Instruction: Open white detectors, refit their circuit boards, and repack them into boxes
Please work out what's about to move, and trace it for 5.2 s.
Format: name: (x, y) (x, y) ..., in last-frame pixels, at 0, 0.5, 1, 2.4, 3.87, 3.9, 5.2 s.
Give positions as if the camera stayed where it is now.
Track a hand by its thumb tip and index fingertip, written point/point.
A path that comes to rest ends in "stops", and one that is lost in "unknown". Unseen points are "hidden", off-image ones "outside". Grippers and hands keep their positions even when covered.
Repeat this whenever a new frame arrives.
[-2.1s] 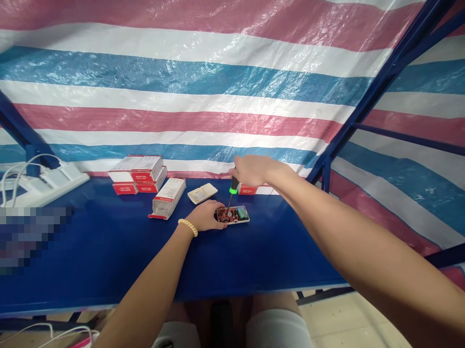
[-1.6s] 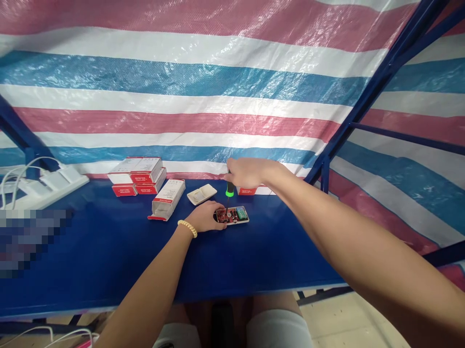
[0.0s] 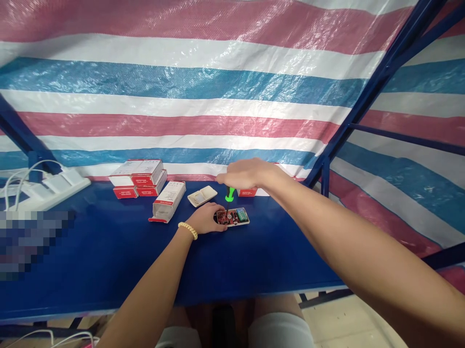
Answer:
green and black screwdriver: (230, 196) (232, 197) (231, 196) (255, 183) (248, 197) stops
white detector cover: (202, 195) (202, 195) (202, 195) (202, 195) (220, 187) (223, 189) (233, 212)
left hand: (228, 228)/(226, 213) (228, 228)/(226, 212) (228, 228)/(226, 212) (230, 226)/(225, 211) (214, 191)/(213, 194) (216, 192)/(216, 195) (223, 228)/(223, 198)
right hand: (221, 180)/(228, 182) (220, 177)/(233, 183) (219, 177)/(235, 180) (264, 172)/(268, 174) (244, 202)/(249, 184) (242, 204)/(248, 183) (233, 224)/(230, 205)

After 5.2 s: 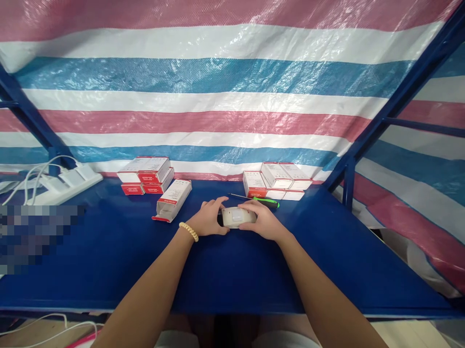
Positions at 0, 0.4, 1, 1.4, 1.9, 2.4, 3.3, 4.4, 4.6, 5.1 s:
white detector body with circuit board: (239, 221) (239, 217) (238, 218) (238, 218) (238, 218) (238, 220) (238, 216) (238, 217) (235, 210) (236, 209)
white detector cover: (239, 216) (239, 212) (238, 213) (238, 213) (238, 214) (238, 216) (239, 213) (239, 214) (236, 206) (236, 205)
left hand: (228, 231)/(229, 199) (230, 224)/(227, 194) (231, 226)/(229, 198) (230, 227)/(229, 195) (231, 228)/(230, 196) (232, 229)/(234, 206) (235, 217)/(236, 196) (233, 212)/(233, 201) (228, 204)/(226, 196) (229, 206)/(229, 195)
right hand: (239, 228)/(236, 207) (242, 226)/(238, 205) (244, 225)/(238, 205) (242, 225)/(237, 204) (243, 227)/(237, 207) (242, 228)/(236, 208) (245, 228)/(234, 212) (243, 225)/(232, 207) (241, 217)/(235, 203) (244, 211)/(240, 202)

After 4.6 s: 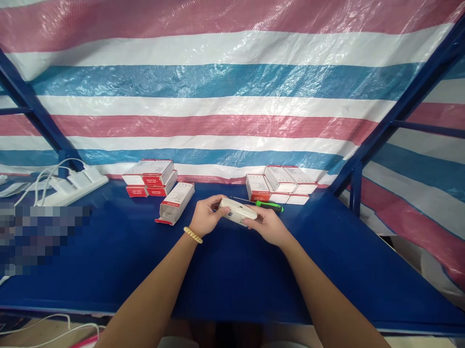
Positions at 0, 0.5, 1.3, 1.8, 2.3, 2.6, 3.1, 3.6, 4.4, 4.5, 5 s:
white detector body with circuit board: (238, 214) (238, 213) (235, 221) (236, 233) (228, 224) (234, 223) (234, 225) (236, 224) stops
white detector cover: (238, 210) (239, 209) (235, 219) (235, 229) (228, 220) (235, 220) (235, 223) (236, 222) (234, 215) (235, 218) (236, 219)
left hand: (231, 208)/(229, 199) (232, 209)/(231, 198) (212, 200)/(215, 194) (220, 211)/(225, 211) (219, 202)/(222, 202) (232, 211)/(236, 210) (234, 210)/(238, 197) (240, 217)/(241, 206) (239, 229)/(238, 205) stops
right hand: (243, 220)/(237, 206) (246, 215)/(243, 205) (243, 225)/(240, 211) (249, 237)/(245, 222) (237, 236)/(235, 216) (231, 233)/(232, 214) (238, 210)/(235, 215) (241, 207)/(240, 213) (246, 217)/(248, 214) (243, 222)/(245, 220) (242, 223)/(244, 223)

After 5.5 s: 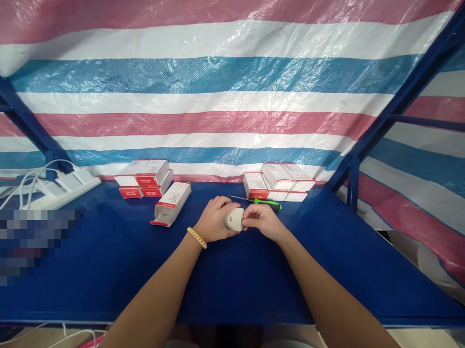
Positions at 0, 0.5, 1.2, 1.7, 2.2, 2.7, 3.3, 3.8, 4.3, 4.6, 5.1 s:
white detector body with circuit board: (233, 220) (233, 220) (232, 213) (221, 205) (218, 207) (223, 212) (223, 212) (221, 212) (217, 212) stops
white detector cover: (235, 218) (235, 218) (233, 211) (221, 202) (219, 205) (223, 210) (224, 210) (221, 210) (217, 211) stops
left hand: (238, 232)/(239, 207) (239, 232)/(241, 208) (244, 228)/(238, 201) (229, 213)/(223, 193) (226, 214)/(219, 197) (230, 220)/(225, 203) (230, 221)/(226, 203) (227, 220)/(223, 202) (228, 224)/(218, 200) (228, 224)/(219, 205) (225, 217)/(219, 202)
right hand: (241, 223)/(245, 220) (240, 220)/(246, 219) (244, 205)/(247, 214) (265, 207)/(268, 200) (279, 187)/(282, 192) (280, 189)/(282, 194) (278, 189)/(281, 195) (273, 187)/(281, 191) (273, 190)/(277, 199) (277, 191)/(277, 206) (272, 192)/(273, 203)

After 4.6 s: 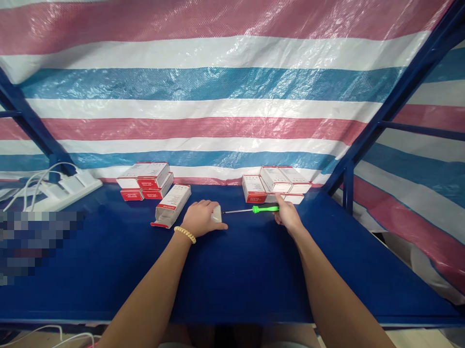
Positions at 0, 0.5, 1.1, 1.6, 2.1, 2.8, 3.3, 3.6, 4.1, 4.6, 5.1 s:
left hand: (227, 226)/(218, 207) (224, 219)/(218, 204) stops
right hand: (274, 193)/(275, 208) (270, 194)/(270, 206) (272, 200)/(270, 201) (268, 195)/(269, 210) (271, 196)/(271, 201) (273, 194)/(269, 198) (275, 194)/(269, 207) (270, 195)/(269, 201) (273, 195)/(268, 207) (271, 193)/(273, 204) (273, 195)/(266, 202)

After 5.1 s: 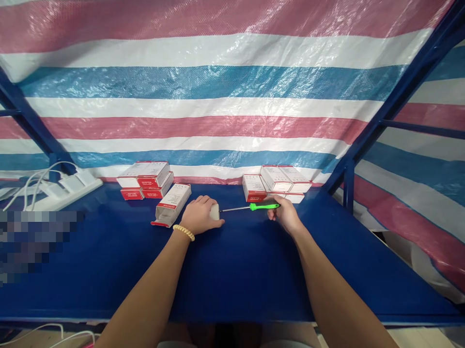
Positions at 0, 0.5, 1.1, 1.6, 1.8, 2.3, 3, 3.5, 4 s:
white detector body with circuit board: (214, 213) (214, 212) (214, 212) (213, 212) (214, 212) (219, 218) (218, 220) (220, 215) (224, 215)
right hand: (273, 194)/(266, 201) (268, 195)/(267, 200) (272, 197)/(265, 202) (269, 194)/(270, 204) (269, 193)/(269, 204) (277, 193)/(279, 203) (273, 194)/(273, 202) (256, 212)/(266, 211) (254, 209)/(259, 204)

